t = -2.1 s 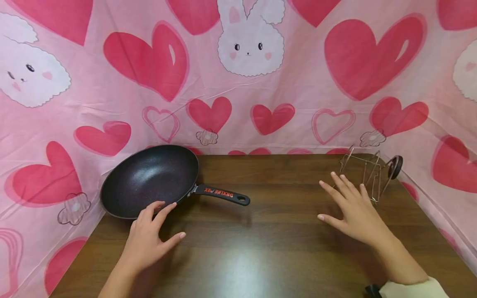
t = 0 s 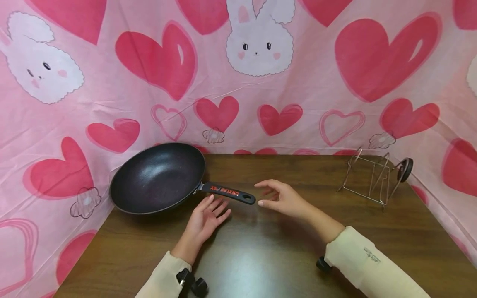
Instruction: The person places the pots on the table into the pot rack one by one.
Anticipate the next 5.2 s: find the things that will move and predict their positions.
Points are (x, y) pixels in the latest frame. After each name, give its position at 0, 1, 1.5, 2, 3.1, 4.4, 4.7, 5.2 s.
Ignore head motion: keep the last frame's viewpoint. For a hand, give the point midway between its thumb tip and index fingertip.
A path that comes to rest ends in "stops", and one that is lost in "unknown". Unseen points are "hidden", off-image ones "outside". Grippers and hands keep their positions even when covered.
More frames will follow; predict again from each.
black wok with long handle: (162, 179) (164, 177) (166, 176) (167, 176) (174, 148) (213, 121) (218, 117) (255, 108)
left hand: (213, 196) (214, 193) (213, 203) (214, 212) (231, 219) (259, 206) (259, 201) (276, 202)
right hand: (256, 197) (245, 211) (234, 224) (230, 236) (236, 248) (255, 231) (254, 231) (259, 234)

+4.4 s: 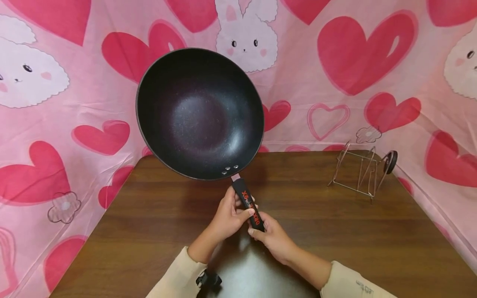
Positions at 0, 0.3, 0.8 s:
black wok with long handle: (203, 120) (207, 116) (244, 105)
left hand: (251, 203) (251, 198) (267, 197)

